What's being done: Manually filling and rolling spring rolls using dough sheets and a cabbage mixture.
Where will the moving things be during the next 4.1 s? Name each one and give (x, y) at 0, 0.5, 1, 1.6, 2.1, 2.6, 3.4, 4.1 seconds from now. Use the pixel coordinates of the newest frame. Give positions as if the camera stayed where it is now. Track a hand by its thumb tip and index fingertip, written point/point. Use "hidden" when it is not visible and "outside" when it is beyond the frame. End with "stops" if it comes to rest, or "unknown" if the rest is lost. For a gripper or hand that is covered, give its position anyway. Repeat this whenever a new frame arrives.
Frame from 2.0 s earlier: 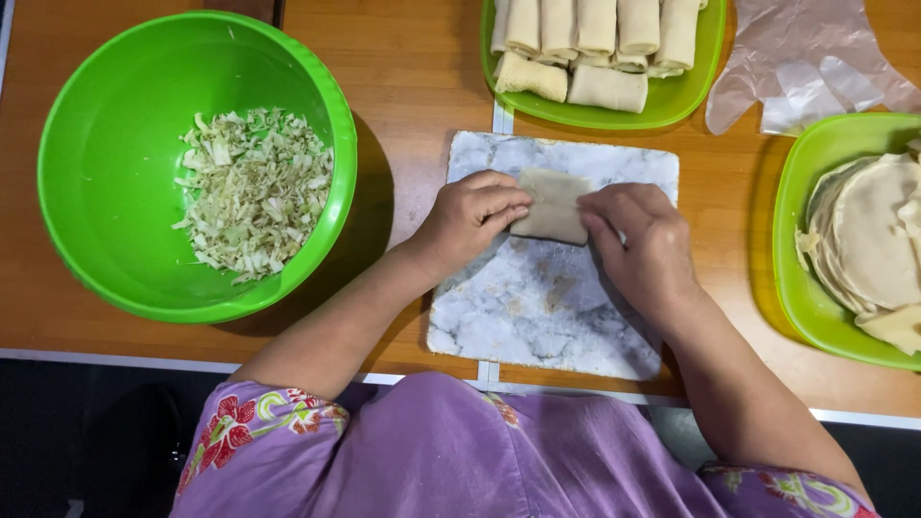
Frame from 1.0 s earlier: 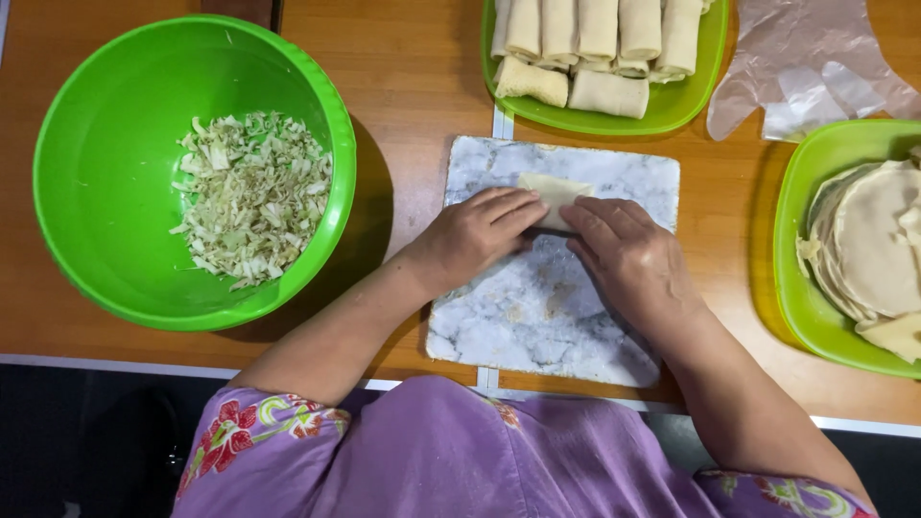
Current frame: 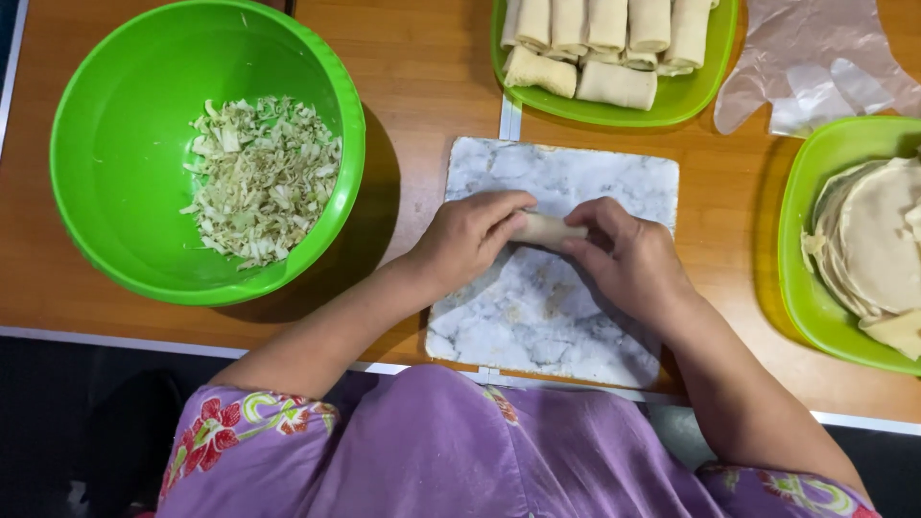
freshly rolled spring roll: (545, 229) (551, 219) (548, 211) stops
left hand: (523, 224)/(530, 203) (535, 202)/(536, 182) (524, 223)/(538, 184) (523, 240)/(534, 209) (517, 242)/(532, 230) (529, 242)/(536, 224) (529, 238)/(544, 213) (524, 239)/(547, 217)
right hand: (566, 244)/(577, 216) (577, 224)/(577, 196) (572, 232)/(570, 201) (549, 256)/(547, 189) (563, 247)/(560, 232) (562, 236)/(561, 222) (560, 235)/(563, 221) (559, 242)/(558, 227)

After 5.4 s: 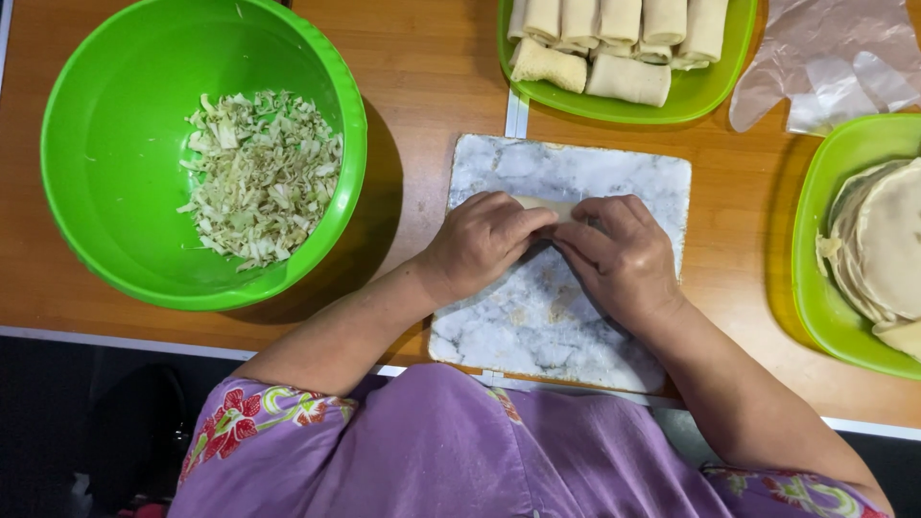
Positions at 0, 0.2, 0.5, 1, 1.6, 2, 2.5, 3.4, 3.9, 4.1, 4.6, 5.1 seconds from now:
left hand: (533, 237)/(549, 216) (535, 240)/(546, 217) (528, 235)/(531, 210) (525, 237)/(528, 230) (523, 236)/(526, 227) (521, 237)/(532, 226) (524, 241)/(531, 223) (522, 241)/(531, 230) (519, 246)/(533, 237) (521, 248)/(535, 238) (521, 241)/(539, 229) (519, 249)/(536, 237)
right hand: (561, 243)/(558, 228) (566, 246)/(565, 232) (565, 234)/(566, 211) (564, 242)/(562, 228) (566, 245)/(557, 231) (562, 249)/(546, 231) (563, 243)/(550, 221) (562, 251)/(555, 234) (564, 253)/(551, 238) (561, 250)/(555, 237) (552, 245)/(553, 232) (576, 256)/(556, 237)

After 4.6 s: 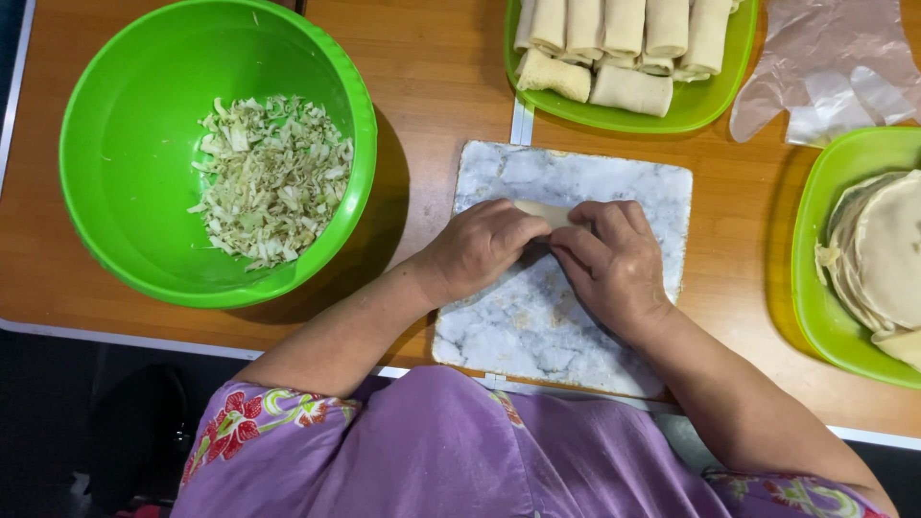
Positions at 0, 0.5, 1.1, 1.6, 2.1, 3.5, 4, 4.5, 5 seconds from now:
freshly rolled spring roll: (548, 217) (554, 222) (553, 221) (548, 219) (553, 215) (763, 73) (790, 76) (753, 68) (721, 95)
left hand: (525, 242)/(543, 230) (523, 250)/(541, 238) (524, 247)/(538, 237) (522, 246)/(537, 239) (524, 240)/(543, 229) (522, 209)/(522, 180) stops
right hand: (557, 246)/(557, 233) (580, 257)/(560, 239) (582, 258)/(567, 233) (574, 255)/(571, 230) (570, 248)/(563, 224) (773, 77)/(832, 38) (800, 71)/(845, 38) (781, 58)/(789, 41) (747, 103)/(717, 60)

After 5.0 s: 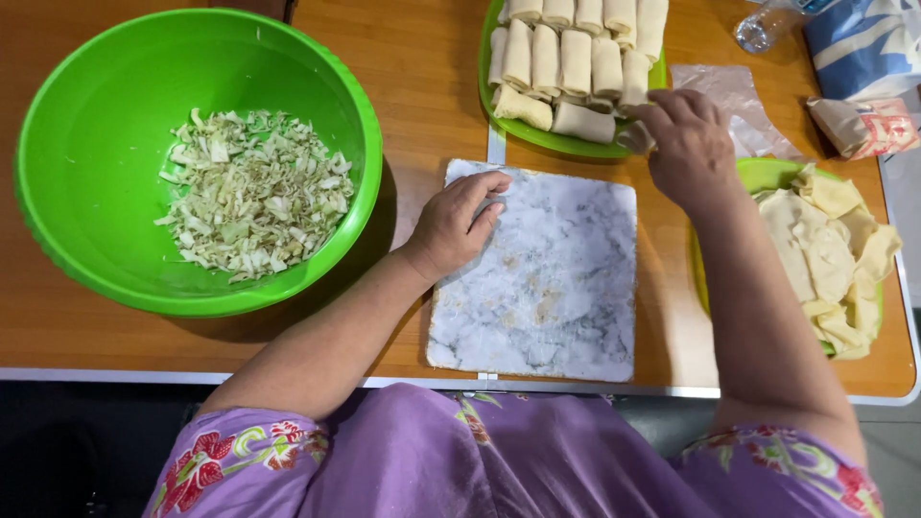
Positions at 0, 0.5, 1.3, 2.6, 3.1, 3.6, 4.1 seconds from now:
freshly rolled spring roll: (638, 134) (639, 130) (683, 93) (664, 63) (580, 88) (564, 99) (527, 85)
left hand: (499, 208)/(505, 180) (498, 208)/(505, 182) (495, 207)/(500, 180) (468, 130)/(457, 85) (489, 109)/(479, 62) (483, 106)/(476, 64) (476, 111)/(471, 68)
right hand: (654, 141)/(635, 109) (644, 148)/(635, 116) (670, 120)/(684, 87) (655, 79)/(673, 48) (577, 107)/(588, 52) (558, 118)/(575, 73) (521, 101)/(544, 62)

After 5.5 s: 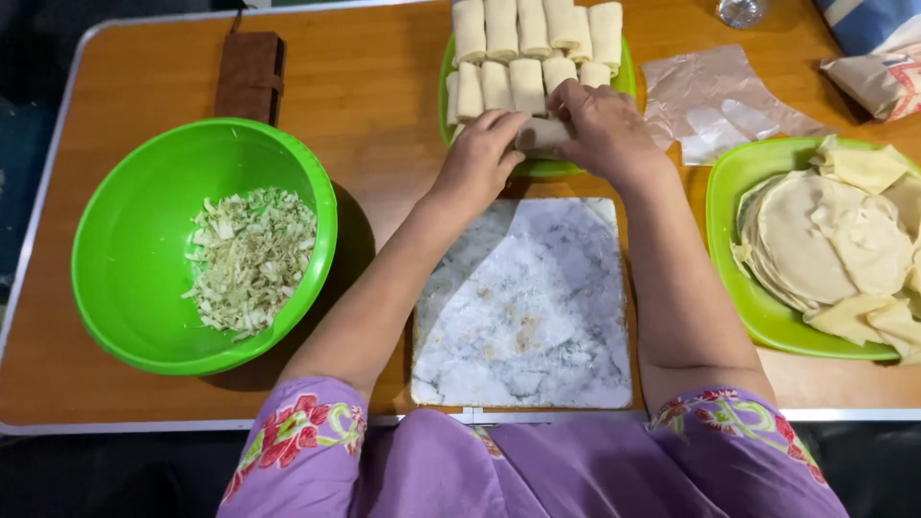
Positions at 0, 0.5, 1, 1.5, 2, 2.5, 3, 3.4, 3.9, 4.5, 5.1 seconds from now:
freshly rolled spring roll: (541, 135) (552, 133) (548, 132) (575, 131) stops
thin pale dough sheet: (836, 235) (836, 235) (836, 235) (836, 235) (836, 235) (836, 235) (836, 235) (849, 219) (852, 220) (858, 215) (864, 212)
left hand: (519, 154)/(524, 116) (522, 146)/(531, 129) (520, 152)/(526, 132) (508, 216)/(502, 174) (466, 225)/(464, 195) (462, 224)/(461, 199) (458, 223)/(456, 195) stops
right hand: (560, 145)/(560, 106) (563, 148)/(567, 101) (569, 138)/(567, 106) (592, 95)/(598, 75) (895, 146)/(903, 128) (896, 253)/(918, 235) (854, 239)/(877, 215) (884, 225)/(895, 218) (905, 233)/(914, 219) (904, 259)/outside (900, 254)/outside

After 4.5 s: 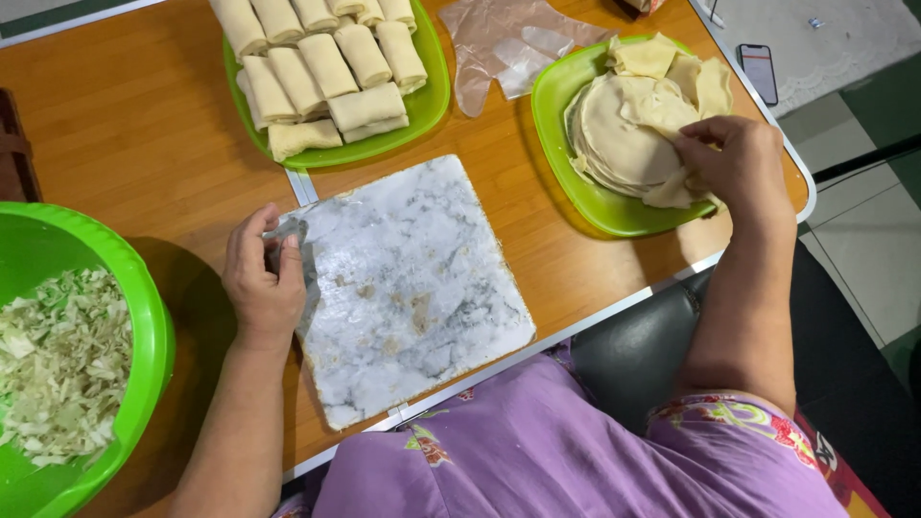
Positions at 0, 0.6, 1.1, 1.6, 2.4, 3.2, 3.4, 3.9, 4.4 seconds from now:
thin pale dough sheet: (643, 119) (647, 116) (652, 106) (655, 103) (642, 107) (679, 97) (692, 95) (686, 101) (683, 93)
left hand: (291, 237)/(272, 209) (291, 239)/(272, 210) (293, 238)/(273, 208) (293, 241)/(274, 210) (297, 243)/(279, 212) (587, 156)/(605, 116) (645, 150)/(665, 103) (654, 126)/(651, 113) (655, 108)/(639, 101)
right hand: (681, 147)/(690, 131) (677, 144)/(685, 113) (673, 130)/(677, 114) (682, 110)/(677, 91) (637, 119)/(644, 102) (666, 150)/(678, 105) (681, 131)/(683, 111) (680, 131)/(692, 93) (681, 105)/(693, 92)

